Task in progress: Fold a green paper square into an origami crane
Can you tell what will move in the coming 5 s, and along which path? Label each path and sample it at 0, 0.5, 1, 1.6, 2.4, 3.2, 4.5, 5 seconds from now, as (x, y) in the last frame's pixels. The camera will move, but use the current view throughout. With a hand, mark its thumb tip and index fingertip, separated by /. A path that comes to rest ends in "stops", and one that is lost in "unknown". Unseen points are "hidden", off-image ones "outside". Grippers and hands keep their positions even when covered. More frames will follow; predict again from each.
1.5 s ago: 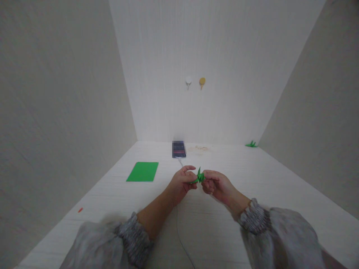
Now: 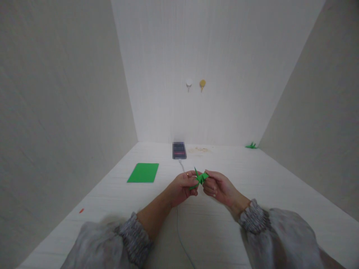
green origami crane: (201, 179) (202, 176) (201, 177) (200, 176) (195, 169) (199, 182) (199, 170) (199, 172)
left hand: (199, 181)/(201, 175) (202, 180)/(203, 175) (202, 183)/(203, 180) (201, 183)/(203, 178) (198, 172)/(194, 169) (204, 189)/(193, 164) (201, 176)/(190, 164) (197, 170)/(196, 179)
right hand: (206, 170)/(213, 184) (207, 174)/(201, 168) (206, 174)/(201, 177) (205, 173)/(200, 177) (196, 177)/(196, 183) (205, 179)/(205, 185) (205, 172)/(202, 169) (207, 172)/(202, 168)

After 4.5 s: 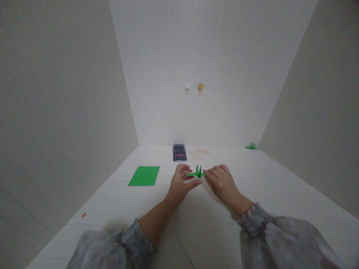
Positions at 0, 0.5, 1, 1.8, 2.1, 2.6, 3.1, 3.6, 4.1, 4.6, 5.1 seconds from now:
left hand: (200, 180)/(189, 168) (197, 174)/(196, 183) (196, 173)/(196, 180) (195, 173)/(195, 179) (194, 173)/(195, 179) (195, 174)/(195, 180) (195, 174)/(195, 182) (192, 171)/(192, 177) (193, 173)/(193, 178) (198, 177)/(188, 168) (195, 173)/(193, 174)
right hand: (205, 176)/(202, 173) (206, 175)/(202, 172) (206, 174)/(203, 172) (206, 176)/(208, 185) (206, 177)/(205, 182) (207, 175)/(208, 186) (206, 178)/(204, 168) (205, 176)/(201, 174) (205, 176)/(200, 172) (208, 173)/(203, 169) (201, 179)/(198, 174)

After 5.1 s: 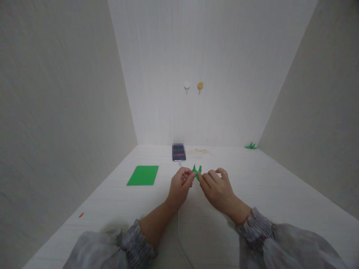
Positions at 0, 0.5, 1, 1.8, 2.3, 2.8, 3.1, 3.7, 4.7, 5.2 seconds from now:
green origami crane: (197, 173) (195, 176) (195, 179) (259, 150) (256, 146) (253, 146) (253, 145) (256, 148) stops
left hand: (194, 174)/(192, 175) (192, 173)/(191, 176) (194, 176)/(193, 178) (203, 174)/(202, 176) (206, 170)/(205, 173) (207, 170)/(206, 174) (208, 170)/(206, 174) (206, 170)/(205, 173) (156, 174)/(146, 171) (153, 172)/(148, 172)
right hand: (201, 180)/(198, 174) (205, 180)/(201, 172) (200, 180)/(201, 179) (265, 149)/(263, 151) (258, 146)/(260, 144) (257, 146)/(257, 147) (257, 146)/(257, 147) (267, 144)/(264, 147) (200, 182)/(197, 186) (165, 239)/(159, 216)

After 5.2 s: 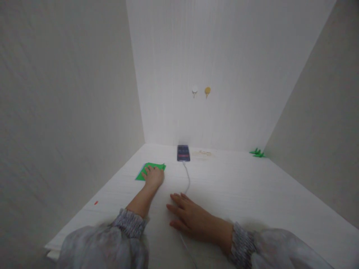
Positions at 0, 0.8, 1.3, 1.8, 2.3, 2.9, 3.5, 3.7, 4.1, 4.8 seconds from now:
green paper sheet: (151, 170) (173, 162) (207, 184) (209, 187) (207, 195) (210, 196) (210, 196) (210, 197) (211, 198) (213, 205)
left hand: (161, 170)/(156, 170) (170, 166)/(172, 166) (204, 177)/(204, 177) (203, 185)/(206, 184) (205, 202)/(208, 199) (207, 191)/(203, 190) (207, 195)/(202, 187) (206, 196)/(203, 189) (205, 197)/(204, 187) (208, 204)/(209, 190)
right hand: (173, 226)/(167, 208) (192, 189)/(190, 177) (222, 181)/(215, 180) (224, 190)/(218, 187) (225, 205)/(217, 202) (220, 195)/(222, 195) (221, 196)/(220, 192) (220, 197)/(219, 192) (220, 197)/(218, 191) (218, 205)/(217, 196)

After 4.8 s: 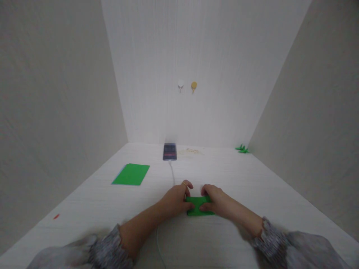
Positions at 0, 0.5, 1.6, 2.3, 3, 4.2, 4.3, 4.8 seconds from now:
green paper sheet: (199, 205) (198, 209) (201, 198) stops
left hand: (191, 207)/(192, 191) (197, 220)/(192, 200) (195, 193)/(190, 196) (196, 194)/(193, 195) (196, 195)/(190, 182) stops
right hand: (202, 207)/(202, 197) (204, 210)/(201, 199) (197, 185)/(195, 191) (198, 187)/(195, 190) stops

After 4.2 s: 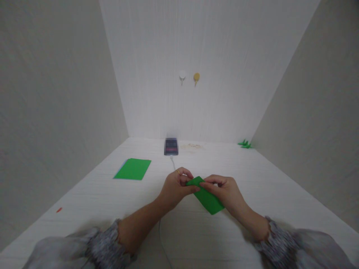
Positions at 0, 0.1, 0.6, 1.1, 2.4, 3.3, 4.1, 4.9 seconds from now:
green paper sheet: (206, 196) (206, 196) (206, 196) (205, 196) (205, 195) (201, 180) (204, 180) (200, 185)
left hand: (201, 189)/(192, 179) (200, 189)/(192, 180) (200, 190)/(192, 180) (200, 189)/(192, 180) (200, 189)/(192, 179) (191, 174)/(188, 174) (194, 176)/(189, 171) (189, 188)/(193, 190)
right hand: (202, 183)/(201, 186) (202, 183)/(201, 186) (202, 184)/(201, 186) (202, 184)/(200, 186) (202, 184)/(199, 184) (210, 181)/(210, 185) (213, 178)/(211, 178) (213, 187)/(209, 188)

